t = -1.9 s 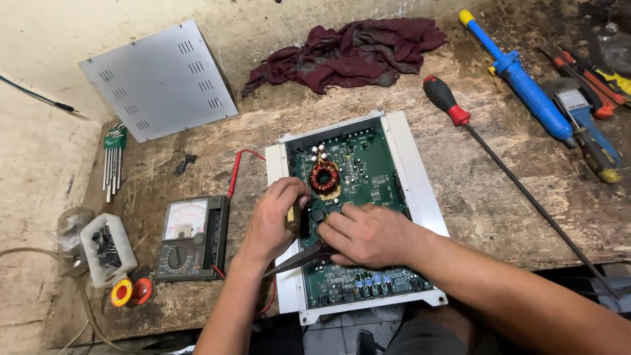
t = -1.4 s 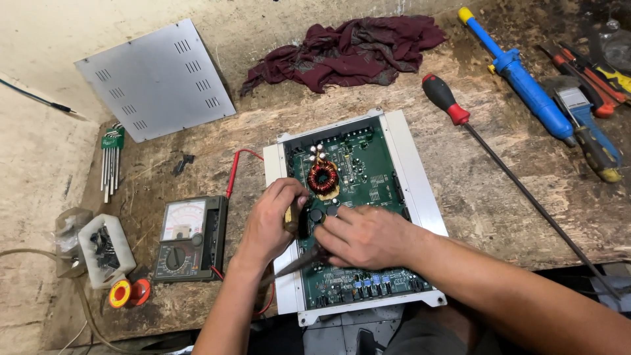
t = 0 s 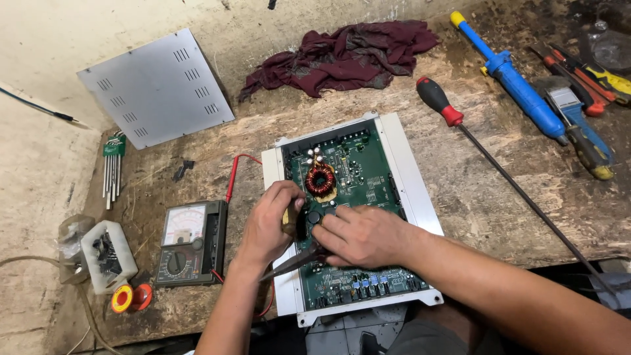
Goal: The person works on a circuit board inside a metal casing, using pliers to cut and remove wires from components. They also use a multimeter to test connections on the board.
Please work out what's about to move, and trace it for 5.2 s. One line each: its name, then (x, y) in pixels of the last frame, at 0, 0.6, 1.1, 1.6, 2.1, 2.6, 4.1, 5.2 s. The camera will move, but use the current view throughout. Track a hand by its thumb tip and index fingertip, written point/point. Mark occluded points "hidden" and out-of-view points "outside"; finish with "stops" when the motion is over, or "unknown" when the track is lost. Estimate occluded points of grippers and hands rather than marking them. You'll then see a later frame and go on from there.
metal amplifier casing with green circuit board: (349, 215) (349, 215) (349, 215) (349, 215) (349, 215) (349, 215) (338, 226) (334, 225)
dark long-nose pliers: (310, 255) (309, 259) (306, 231) (309, 264) (377, 155) (441, 151) stops
small screwdriver with amber handle: (288, 217) (287, 216) (288, 214) (287, 213) (264, 211) (370, 245) (353, 152) (340, 150)
left hand: (301, 201)/(303, 199) (302, 201)/(302, 201) (302, 198)/(302, 199) (302, 197)/(304, 196) (272, 195)/(272, 182) (360, 246)/(363, 194) (311, 138)/(317, 126) (314, 139)/(318, 125)
right hand: (324, 262)/(316, 231) (322, 267)/(312, 234) (322, 243)/(321, 210) (324, 273)/(318, 236) (359, 161)/(376, 134) (346, 222)/(351, 206) (356, 157)/(356, 144) (354, 150)/(357, 148)

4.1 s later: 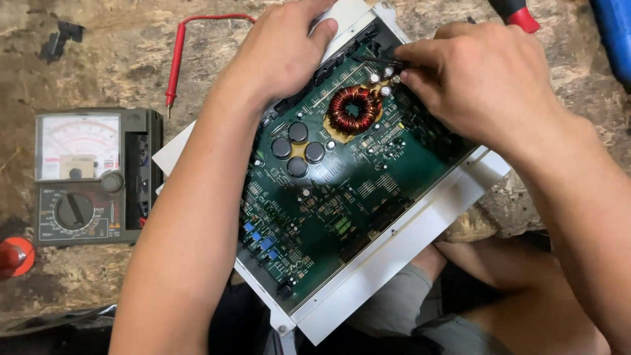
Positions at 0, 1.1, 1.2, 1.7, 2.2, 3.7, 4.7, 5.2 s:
metal amplifier casing with green circuit board: (335, 168) (331, 166) (330, 169) (329, 169) (319, 163) (322, 169) (328, 168) (318, 171)
small screwdriver with amber handle: (396, 64) (383, 57) (383, 61) (380, 59) hidden hidden (411, 49) (594, 11)
left hand: (330, 23)/(337, 1) (337, 25)/outside (335, 27)/(336, 18) (336, 23)/(326, 22) (331, 21)/outside (334, 24)/(338, 6) (351, 44)/outside (352, 39)/outside
right hand: (402, 74)/(402, 50) (406, 62)/(409, 59) (407, 67)/(415, 71) (416, 57)/(417, 61) (409, 47)/(410, 43) (429, 46)/(447, 42) (421, 51)/(427, 36) (537, 75)/(554, 66)

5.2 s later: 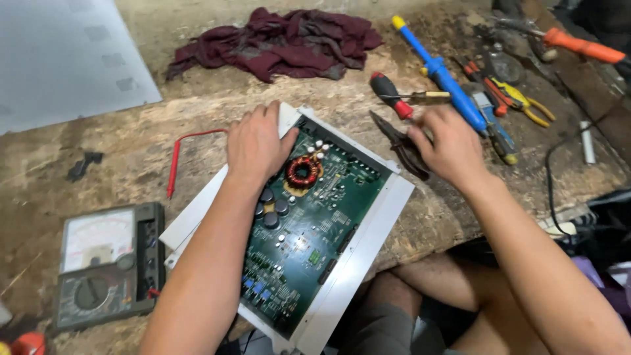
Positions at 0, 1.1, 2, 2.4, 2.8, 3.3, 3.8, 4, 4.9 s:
dark long-nose pliers: (400, 143) (326, 126) (316, 132) (298, 131) (325, 120) (326, 118) (317, 117) (306, 117) (363, 113)
left hand: (294, 132)/(276, 104) (286, 142)/(275, 108) (285, 141)/(275, 108) (286, 142)/(274, 105) (295, 135)/(275, 106) (293, 131)/(277, 107) (294, 131)/(275, 105) (294, 131)/(278, 106) (317, 131)/(311, 104)
right hand: (411, 134)/(418, 127) (353, 130)/(358, 129) (343, 135)/(353, 134) (320, 132)/(347, 121) (346, 128)/(373, 125) (348, 127)/(371, 126) (334, 124)/(356, 115) (327, 123)/(352, 109) (398, 117)/(410, 121)

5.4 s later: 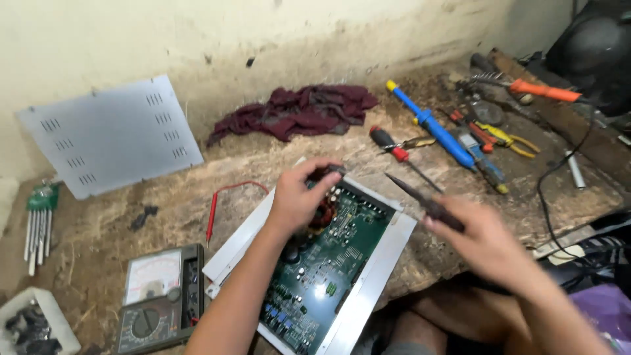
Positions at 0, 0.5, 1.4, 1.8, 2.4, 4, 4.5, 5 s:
metal amplifier casing with green circuit board: (314, 261) (314, 261) (314, 261) (314, 261) (314, 261) (314, 261) (314, 261) (329, 266)
dark long-nose pliers: (432, 207) (521, 323) (551, 344) (518, 327) (483, 322) hidden (471, 318) (469, 320)
small black clip: (327, 172) (468, 282) (490, 305) (463, 288) (436, 290) hidden hidden (96, 270)
left hand: (342, 181)/(345, 170) (484, 295)/(483, 277) (505, 317)/(504, 303) (470, 286)/(471, 283) (439, 280)/(447, 281) (203, 245)/(187, 228) (95, 261)/(76, 269) (300, 200)/(279, 175)
right hand: (427, 229)/(423, 224) (526, 353)/(516, 336) outside (516, 347)/(508, 335) (480, 339)/(477, 337) unknown

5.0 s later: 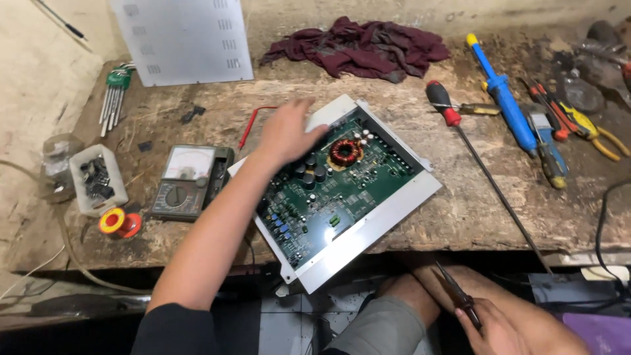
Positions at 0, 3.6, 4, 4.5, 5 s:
metal amplifier casing with green circuit board: (333, 192) (343, 174) (342, 172) stops
dark long-nose pliers: (461, 298) hidden hidden (512, 155) (512, 155)
small screwdriver with amber handle: (473, 108) (368, 133) (365, 128) (374, 129) (385, 130)
left hand: (326, 128)/(313, 99) (346, 118)/(339, 108) (346, 117)/(335, 108) (346, 114)/(343, 95) (349, 114)/(342, 96)
right hand: (461, 314)/(468, 303) (375, 132)/(387, 141) (372, 127)/(381, 137) (365, 108)/(366, 115) (381, 127)/(377, 124)

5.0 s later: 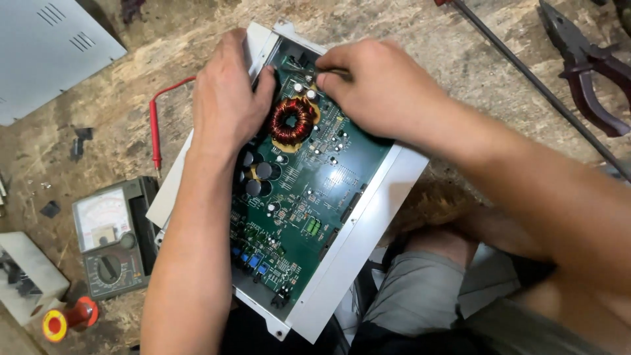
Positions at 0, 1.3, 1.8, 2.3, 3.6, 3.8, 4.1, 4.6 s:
small screwdriver with amber handle: (330, 72) (313, 83) (314, 84) (316, 82) stops
right hand: (317, 77)/(314, 69) (319, 88)/(314, 76) (316, 91)/(313, 77) (320, 89)/(310, 81) (314, 85)/(302, 84) (311, 84)/(300, 83) (313, 86)/(302, 81) (317, 83)/(303, 85)

